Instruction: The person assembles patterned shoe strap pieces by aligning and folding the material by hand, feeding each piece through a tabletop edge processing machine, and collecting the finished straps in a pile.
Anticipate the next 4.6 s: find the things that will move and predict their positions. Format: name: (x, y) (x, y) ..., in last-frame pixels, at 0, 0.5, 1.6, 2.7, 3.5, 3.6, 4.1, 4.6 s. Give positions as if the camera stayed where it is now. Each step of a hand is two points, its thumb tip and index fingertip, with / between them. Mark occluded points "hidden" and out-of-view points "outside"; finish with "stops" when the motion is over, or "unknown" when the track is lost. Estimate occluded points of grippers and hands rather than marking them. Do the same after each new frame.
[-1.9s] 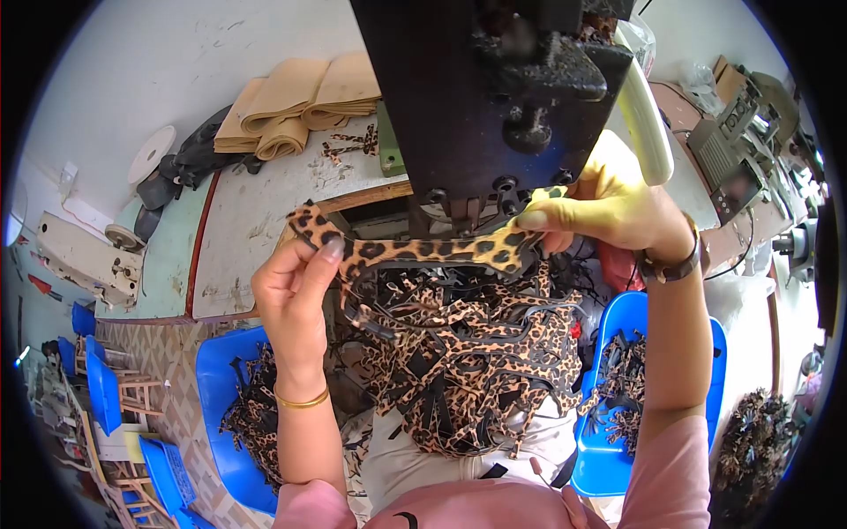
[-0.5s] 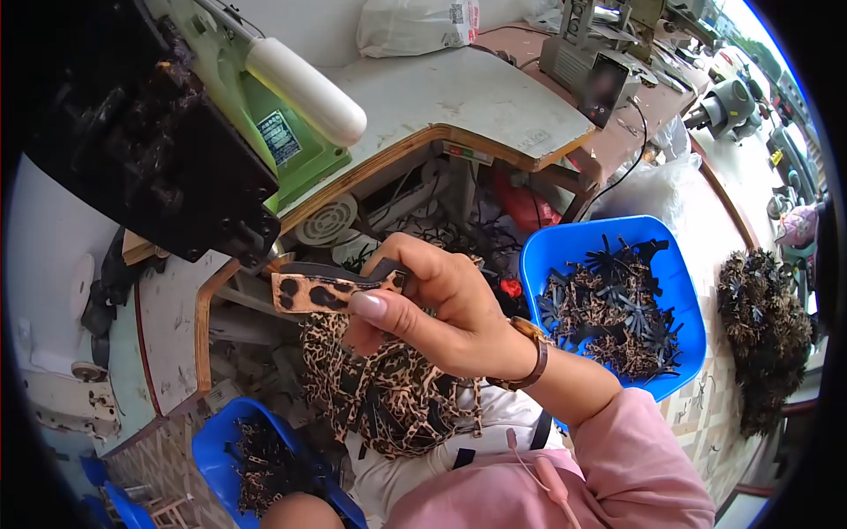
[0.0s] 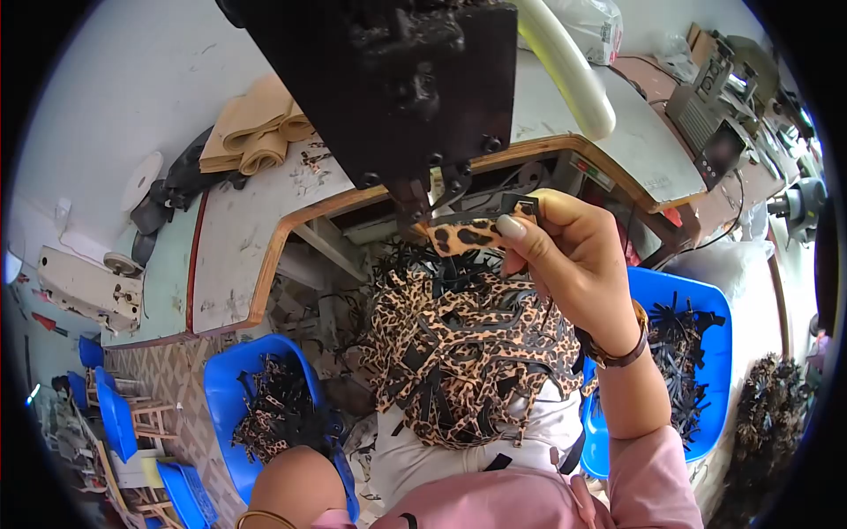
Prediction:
leopard-print shoe strap: hidden hidden (416, 243) (439, 226) (428, 233) (427, 232) (435, 268) (470, 240)

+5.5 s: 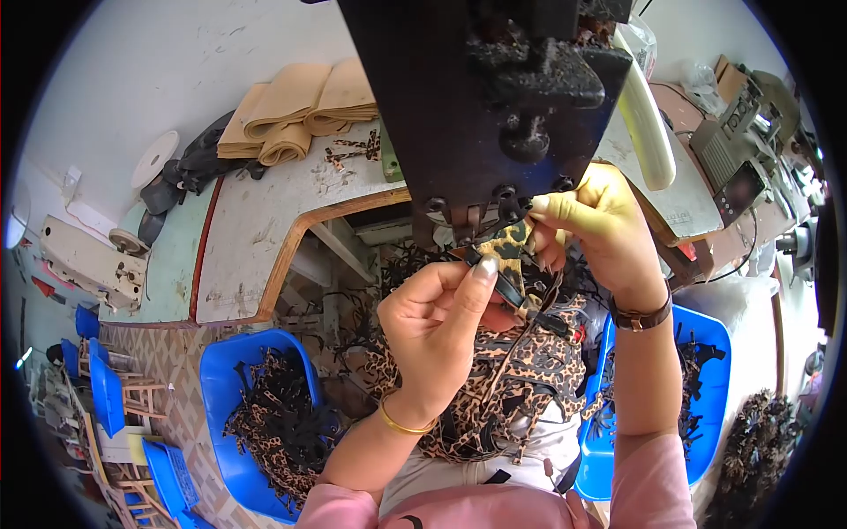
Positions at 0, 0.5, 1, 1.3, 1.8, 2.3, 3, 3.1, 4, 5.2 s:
leopard-print shoe strap: (510, 258) (472, 259) (272, 393) hidden hidden hidden hidden hidden hidden hidden
leopard-print shoe strap: hidden hidden hidden (464, 359) (508, 297) (503, 254) (460, 253) (438, 257) (440, 300) (464, 260)
left hand: (485, 269)/(491, 285) (427, 270)/(424, 288) (223, 375)/(236, 395) (250, 411)/(241, 412) (478, 304)/(479, 305) (461, 264)/(467, 271) (391, 269)/(394, 265) (366, 269)/(369, 267) (411, 330)/(404, 338) (417, 270)/(429, 274)
right hand: (530, 196)/(535, 219) (514, 241)/(509, 242) (491, 318)/(499, 307) (460, 365)/(467, 347) (531, 294)/(544, 291) (520, 233)/(524, 222) (575, 210)/(576, 170) (562, 213)/(558, 195) (437, 325)/(428, 311) (504, 252)/(498, 234)

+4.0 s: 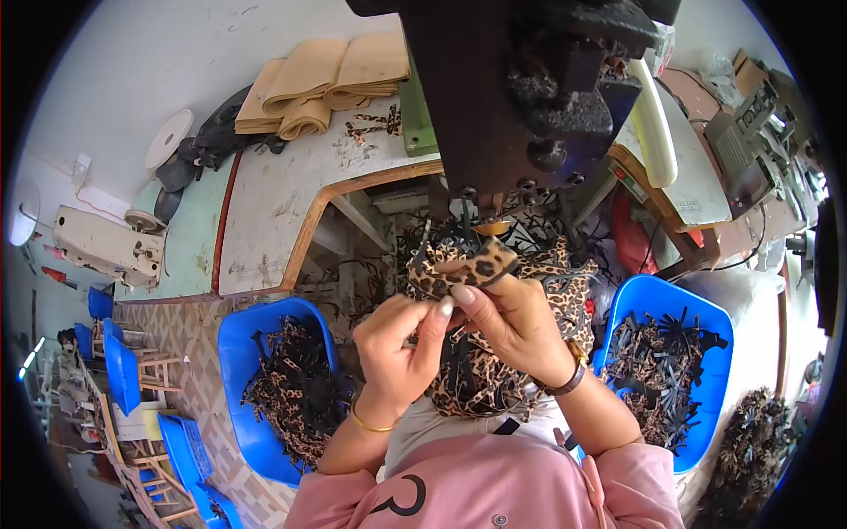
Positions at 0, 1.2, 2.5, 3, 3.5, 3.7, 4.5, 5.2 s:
leopard-print shoe strap: (463, 271) (487, 236) (510, 236) (493, 230) (491, 240) (479, 243) (534, 256) (534, 253)
left hand: (436, 298)/(429, 305) (444, 244)/(454, 247) (484, 241)/(475, 258) (393, 231)/(388, 253) (481, 245)/(478, 272) (466, 247)/(465, 271) (502, 248)/(504, 260) (506, 261)/(500, 269)
right hand: (460, 294)/(451, 280) (522, 231)/(517, 214) (534, 224)/(552, 184) (566, 216)/(566, 188) (517, 233)/(535, 214) (521, 227)/(550, 204) (535, 305)/(528, 269) (552, 269)/(571, 235)

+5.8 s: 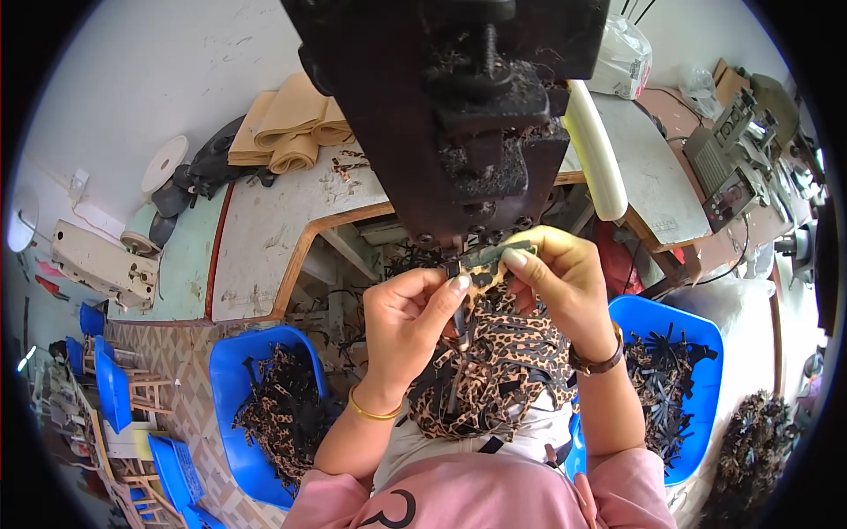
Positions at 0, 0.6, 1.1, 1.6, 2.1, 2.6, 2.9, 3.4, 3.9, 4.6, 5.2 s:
leopard-print shoe strap: (483, 268) (464, 267) (249, 363) hidden hidden hidden hidden hidden hidden hidden hidden
leopard-print shoe strap: hidden hidden hidden hidden hidden hidden (468, 332) (507, 286) (474, 263) (434, 273) (453, 268)
left hand: (462, 282)/(467, 290) (434, 279)/(431, 289) (229, 364)/(235, 367) (294, 413)/(263, 406) (277, 409)/(252, 412) (324, 352)/(307, 334) (439, 337)/(434, 313) (470, 298)/(472, 308) (433, 277)/(438, 283) (379, 279)/(380, 289) (433, 276)/(436, 299)
right hand: (511, 251)/(505, 259) (499, 251)/(490, 253) (510, 280)/(511, 266) (478, 346)/(476, 330) (477, 354)/(473, 329) (482, 336)/(487, 317) (492, 351)/(497, 338) (524, 271)/(532, 270) (497, 249)/(499, 232) (517, 247)/(526, 229) (469, 262)/(474, 246)

